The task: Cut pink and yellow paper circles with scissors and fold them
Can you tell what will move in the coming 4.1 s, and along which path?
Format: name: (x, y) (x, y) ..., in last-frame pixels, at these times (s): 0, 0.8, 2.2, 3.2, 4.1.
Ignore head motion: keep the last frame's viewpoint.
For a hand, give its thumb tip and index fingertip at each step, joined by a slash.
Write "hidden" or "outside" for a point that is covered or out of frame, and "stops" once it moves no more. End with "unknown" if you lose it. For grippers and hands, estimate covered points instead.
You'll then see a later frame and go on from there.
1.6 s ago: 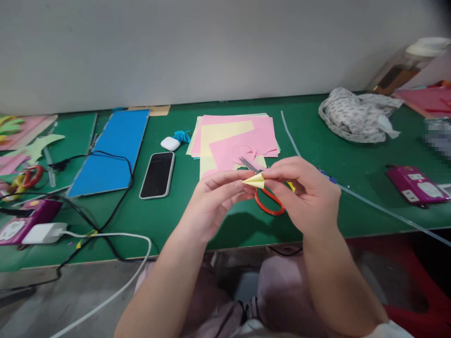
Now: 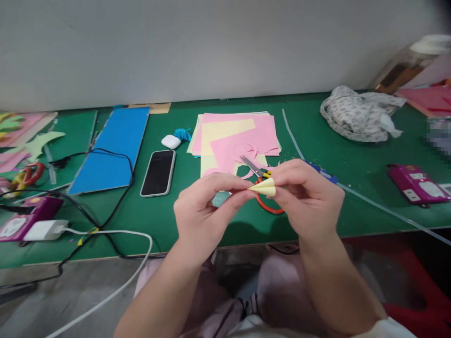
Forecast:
folded yellow paper circle: (264, 188) (259, 189) (260, 173) (252, 171) (251, 173)
left hand: (253, 194)/(254, 187) (244, 176)/(248, 179) (255, 188)/(262, 172) (256, 179)/(252, 160) (250, 173)/(245, 168)
right hand: (264, 186)/(266, 189) (268, 189)/(262, 192) (264, 173)/(260, 179) (261, 174)/(253, 171) (263, 176)/(254, 176)

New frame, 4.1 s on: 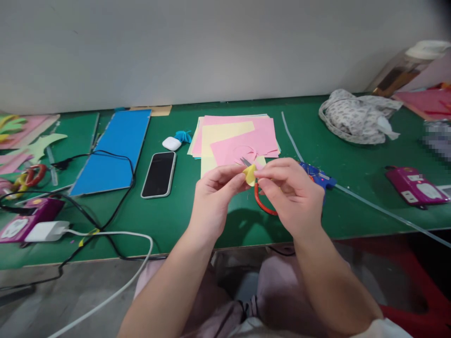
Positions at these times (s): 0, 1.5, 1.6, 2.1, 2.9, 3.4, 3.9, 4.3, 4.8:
folded yellow paper circle: (251, 175) (252, 179) (254, 180) (256, 171) (254, 177) (270, 174) (263, 180) stops
left hand: (249, 175)/(245, 170) (250, 184)/(242, 176) (250, 185)/(249, 179) (255, 190)/(261, 171) (247, 186)/(257, 177) (260, 210)/(276, 190) (259, 217)/(270, 181) (256, 201)/(274, 179) (255, 205)/(273, 182)
right hand: (262, 177)/(253, 177) (259, 176)/(255, 177) (259, 176)/(255, 177) (259, 172)/(263, 169) (253, 177)/(259, 176) (271, 173)/(275, 174) (263, 179)/(268, 177) (265, 179)/(263, 177) (267, 178)/(264, 177)

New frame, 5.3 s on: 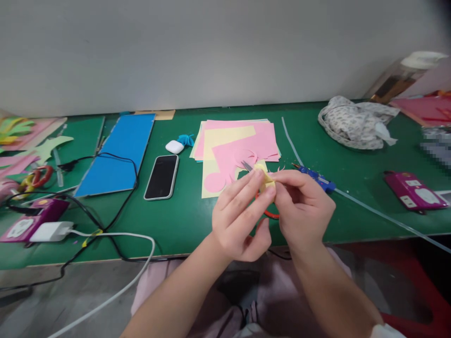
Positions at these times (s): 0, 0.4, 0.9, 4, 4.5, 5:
folded yellow paper circle: (267, 181) (269, 176) (270, 181) (264, 178) (258, 183) (256, 184)
right hand: (270, 182)/(266, 180) (271, 182)/(270, 179) (270, 183)/(269, 183) (264, 174)/(269, 175) (268, 180)/(265, 183) (268, 181)/(262, 190)

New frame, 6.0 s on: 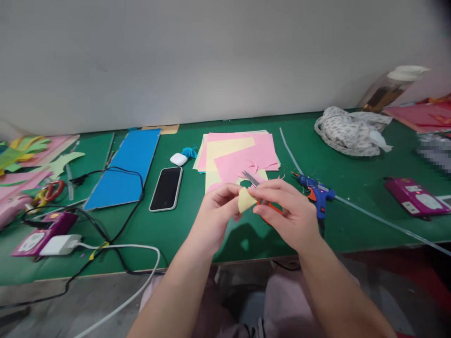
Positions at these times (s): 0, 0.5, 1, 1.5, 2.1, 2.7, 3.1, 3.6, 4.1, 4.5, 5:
folded yellow paper circle: (246, 200) (247, 204) (247, 206) (246, 206) (249, 211) (252, 211) (253, 211) (253, 210) (254, 211) (253, 205) (253, 207)
left hand: (253, 197)/(247, 199) (260, 207)/(252, 205) (262, 207)/(251, 209) (259, 208)/(250, 212) (265, 216)/(255, 210) (249, 212)/(257, 211) (246, 209)/(253, 214) (248, 211)/(255, 214) (269, 212)/(260, 211) (248, 204)/(257, 209) (247, 203)/(253, 210)
right hand: (253, 205)/(244, 194) (255, 203)/(249, 200) (256, 203)/(251, 202) (266, 197)/(260, 197) (261, 205)/(255, 210) (262, 212)/(262, 209) (262, 207)/(260, 209) (261, 205)/(262, 209) (262, 209)/(260, 207) (261, 204)/(258, 203) (256, 205)/(251, 204)

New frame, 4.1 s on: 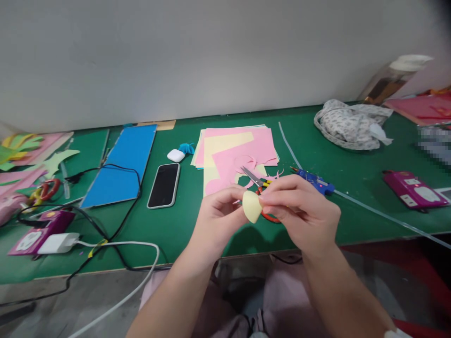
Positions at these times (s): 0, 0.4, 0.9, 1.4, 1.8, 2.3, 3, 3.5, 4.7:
folded yellow paper circle: (252, 207) (251, 200) (251, 202) (250, 204) (249, 205) (247, 199) (245, 198) (246, 195) (249, 185)
left hand: (267, 207)/(258, 206) (246, 200)/(255, 204) (245, 198)/(251, 205) (243, 196)/(248, 205) (244, 197)/(248, 207) (246, 196)/(248, 201) (251, 201)/(246, 196) (245, 196)/(247, 194) (237, 197)/(249, 175)
right hand: (260, 204)/(257, 202) (259, 199)/(256, 198) (254, 200)/(249, 200) (255, 200)/(244, 196) (251, 196)/(241, 195) (251, 197)/(243, 194) (249, 199)/(245, 188) (253, 194)/(248, 191) (251, 193)/(247, 187)

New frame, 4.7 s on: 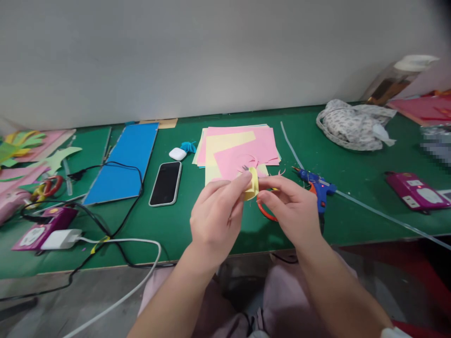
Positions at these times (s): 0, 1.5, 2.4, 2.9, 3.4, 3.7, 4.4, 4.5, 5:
left hand: (240, 196)/(253, 173) (250, 188)/(238, 169) (246, 192)/(237, 168) (242, 197)/(242, 172) (247, 189)/(233, 163) (247, 193)/(240, 166) (248, 191)/(242, 167) (247, 189)/(237, 165) (251, 190)/(238, 163)
right hand: (253, 192)/(250, 186) (256, 188)/(261, 188) (258, 185)/(262, 176) (257, 186)/(261, 193) (251, 191)/(252, 191) (254, 188)/(253, 189) (266, 185)/(258, 188) (266, 182)/(258, 182) (253, 188)/(250, 193)

